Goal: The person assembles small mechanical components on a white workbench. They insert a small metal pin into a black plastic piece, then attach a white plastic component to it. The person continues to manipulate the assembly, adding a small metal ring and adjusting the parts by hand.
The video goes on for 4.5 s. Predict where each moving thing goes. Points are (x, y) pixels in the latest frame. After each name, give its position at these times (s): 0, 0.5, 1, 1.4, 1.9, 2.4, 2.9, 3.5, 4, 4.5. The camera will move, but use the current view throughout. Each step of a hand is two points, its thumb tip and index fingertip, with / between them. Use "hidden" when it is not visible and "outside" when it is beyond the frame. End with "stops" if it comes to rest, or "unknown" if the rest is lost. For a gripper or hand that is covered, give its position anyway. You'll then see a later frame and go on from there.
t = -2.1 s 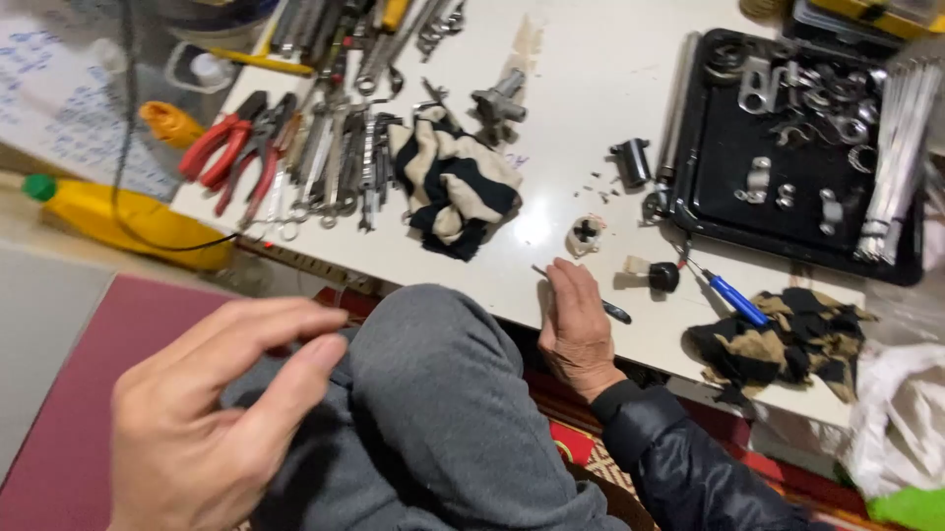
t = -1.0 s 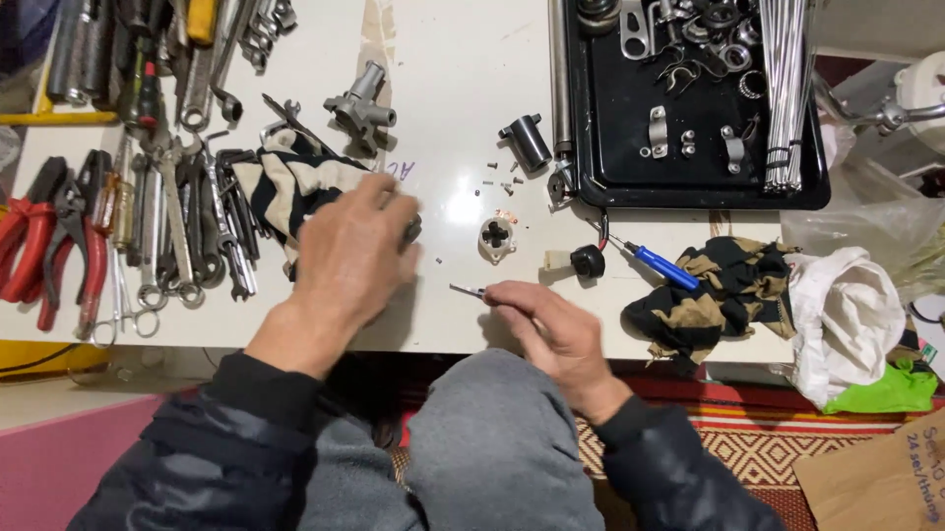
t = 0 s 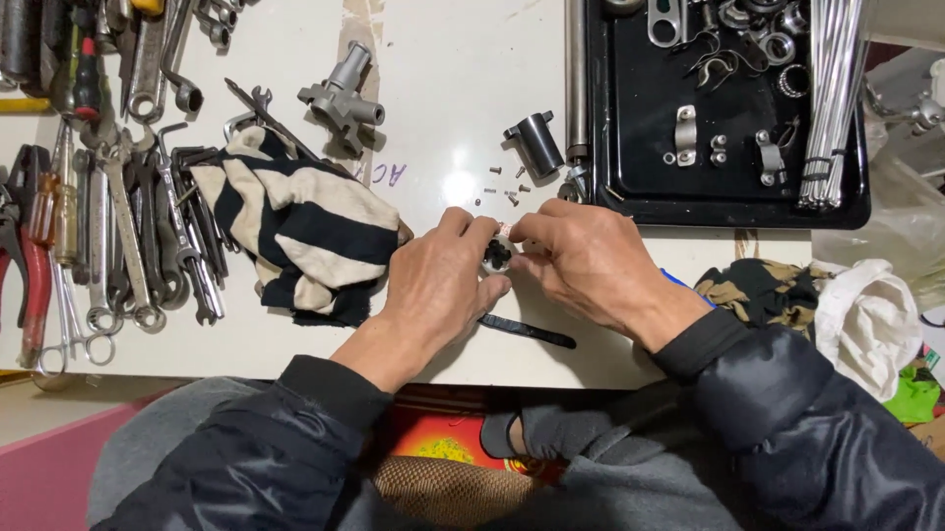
black cross-shaped plastic piece: (496, 255) (493, 255) (490, 256) (495, 247) (496, 239) (496, 231) (478, 197) (393, 200) (418, 212) (418, 218)
black and cream striped cloth: (300, 230) (300, 230) (300, 230) (300, 230) (300, 230) (300, 230) (300, 230) (255, 197) (236, 201) (236, 201)
left hand: (499, 283)/(492, 231) (488, 276)/(490, 229) (482, 275)/(487, 230) (484, 273)/(488, 224) (499, 266)/(493, 217) (498, 242)/(501, 219) (476, 206)/(470, 199) (394, 200)/(400, 197) (406, 203)/(424, 200) (409, 220)/(426, 202)
right hand: (522, 255)/(520, 247) (512, 261)/(509, 260) (496, 264)/(508, 265) (507, 254)/(519, 254) (513, 250)/(518, 251) (512, 249)/(513, 250) (513, 253)/(509, 218) (482, 272)/(489, 233) (438, 256)/(443, 252) (494, 250)/(484, 238)

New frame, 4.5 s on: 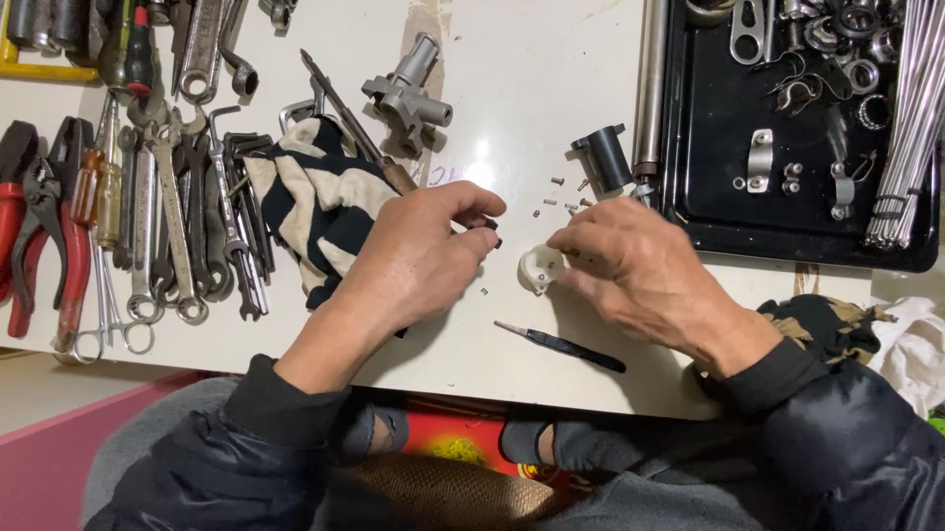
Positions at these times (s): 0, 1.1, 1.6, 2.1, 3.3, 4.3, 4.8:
black cross-shaped plastic piece: (489, 232) hidden hidden hidden (509, 255) stops
white round plastic housing: (540, 268) (539, 253) (548, 249) (559, 240) (576, 229) (539, 249) (543, 246)
left hand: (480, 232)/(495, 213) (494, 276)/(501, 247) (494, 265)/(503, 242) (512, 231)/(510, 223) (511, 205)/(527, 182) (495, 182)/(517, 177) (502, 173)/(511, 184)
right hand: (560, 268)/(549, 254) (542, 270)/(533, 256) (554, 266)/(547, 254) (563, 261)/(555, 247) (577, 257)/(588, 230) (572, 225)/(574, 207) (560, 254)/(564, 217)

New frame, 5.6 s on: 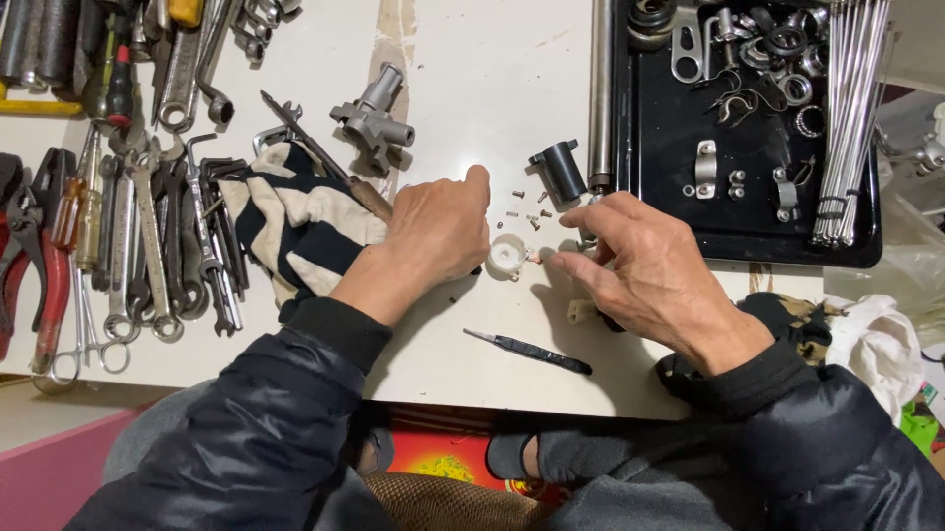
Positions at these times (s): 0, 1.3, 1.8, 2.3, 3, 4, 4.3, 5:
black cross-shaped plastic piece: (475, 270) (475, 270) (475, 270) (475, 270) (475, 270) (463, 258) (465, 249) (471, 257)
left hand: (468, 212)/(475, 212) (440, 177)/(465, 179) (419, 192)/(427, 206) (470, 163)/(460, 184) (445, 187)/(460, 200) (431, 214)/(437, 213) (441, 230)/(448, 216) (459, 238)/(467, 218)
right hand: (558, 255)/(562, 224) (540, 264)/(542, 228) (566, 233)/(558, 214) (562, 233)/(556, 220) (498, 270)/(496, 275) (470, 269)/(469, 242) (484, 257)/(462, 233) (496, 259)/(468, 230)

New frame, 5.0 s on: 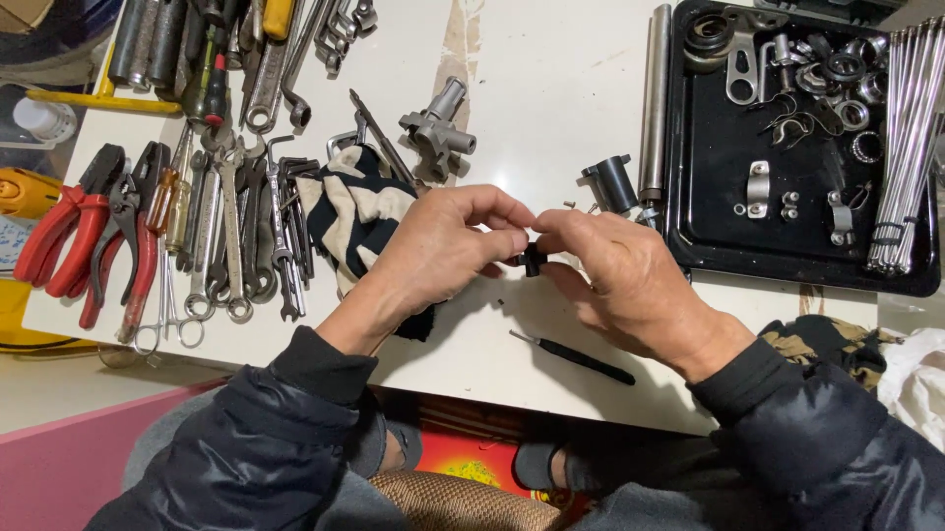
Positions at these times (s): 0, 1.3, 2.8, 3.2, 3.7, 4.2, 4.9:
black cross-shaped plastic piece: (532, 260) (547, 231) (552, 237) (555, 238) (563, 227) (567, 224) (586, 229)
left hand: (523, 241)/(529, 223) (536, 222)/(541, 210) (527, 216)/(547, 198) (532, 226)/(560, 211) (557, 236)/(556, 210) (490, 206)/(501, 194) (511, 223)/(508, 224)
right hand: (553, 264)/(531, 234) (560, 242)/(548, 215) (559, 255)/(557, 230) (558, 255)/(557, 227) (555, 246)/(560, 201) (569, 244)/(569, 201) (595, 248)/(590, 208)

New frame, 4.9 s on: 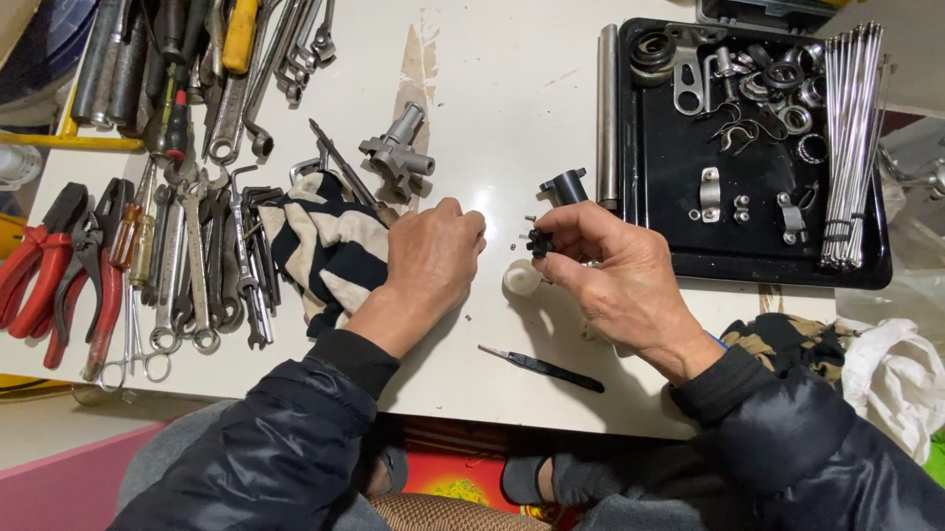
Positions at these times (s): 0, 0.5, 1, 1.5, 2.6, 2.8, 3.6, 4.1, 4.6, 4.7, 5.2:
black cross-shaped plastic piece: (537, 243) (544, 245) (547, 246) (538, 252) (546, 253) (547, 254) (519, 251) (482, 220) (483, 231) (478, 230) (473, 224)
left hand: (474, 240)/(471, 241) (476, 234)/(473, 240) (473, 239)/(471, 242) (522, 240)/(523, 235) (538, 243)/(531, 241) (542, 246)/(535, 243) (510, 242)/(508, 245) (469, 214)/(473, 218) (464, 224)/(476, 231) (460, 223)/(470, 229) (458, 216)/(466, 223)
right hand: (548, 261)/(540, 223) (551, 263)/(543, 226) (555, 264)/(544, 230) (546, 268)/(531, 236) (554, 263)/(532, 229) (555, 265)/(537, 233) (533, 266)/(520, 235) (473, 302)/(480, 304) (471, 309)/(471, 307) (472, 308)/(470, 307) (464, 316)/(466, 317)

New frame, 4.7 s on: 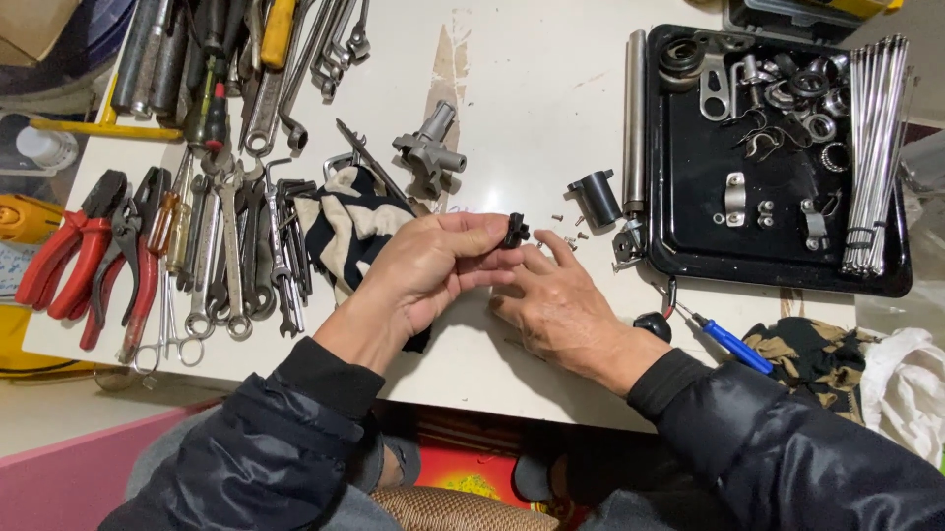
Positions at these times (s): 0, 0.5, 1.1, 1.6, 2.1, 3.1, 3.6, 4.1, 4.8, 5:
black cross-shaped plastic piece: (515, 230) (512, 225) (516, 233) (524, 245) (529, 246) (519, 239) (523, 244) (526, 245) (530, 252) (530, 252)
left hand: (500, 223)/(507, 229) (499, 216)/(504, 223) (505, 222)/(507, 229) (519, 233)/(518, 241) (524, 233)/(520, 237) (510, 229)/(508, 235) (517, 236)/(514, 242) (519, 234)/(516, 241) (524, 242)/(520, 241) (524, 240)/(523, 238)
right hand: (501, 307)/(499, 306) (494, 315)/(496, 316) (524, 294)/(527, 296) (539, 253)/(544, 242) (539, 257)/(541, 238) (541, 251)/(547, 255) (542, 246)/(556, 247) (547, 243)/(535, 240) (545, 253)/(531, 242) (549, 258)/(531, 257)

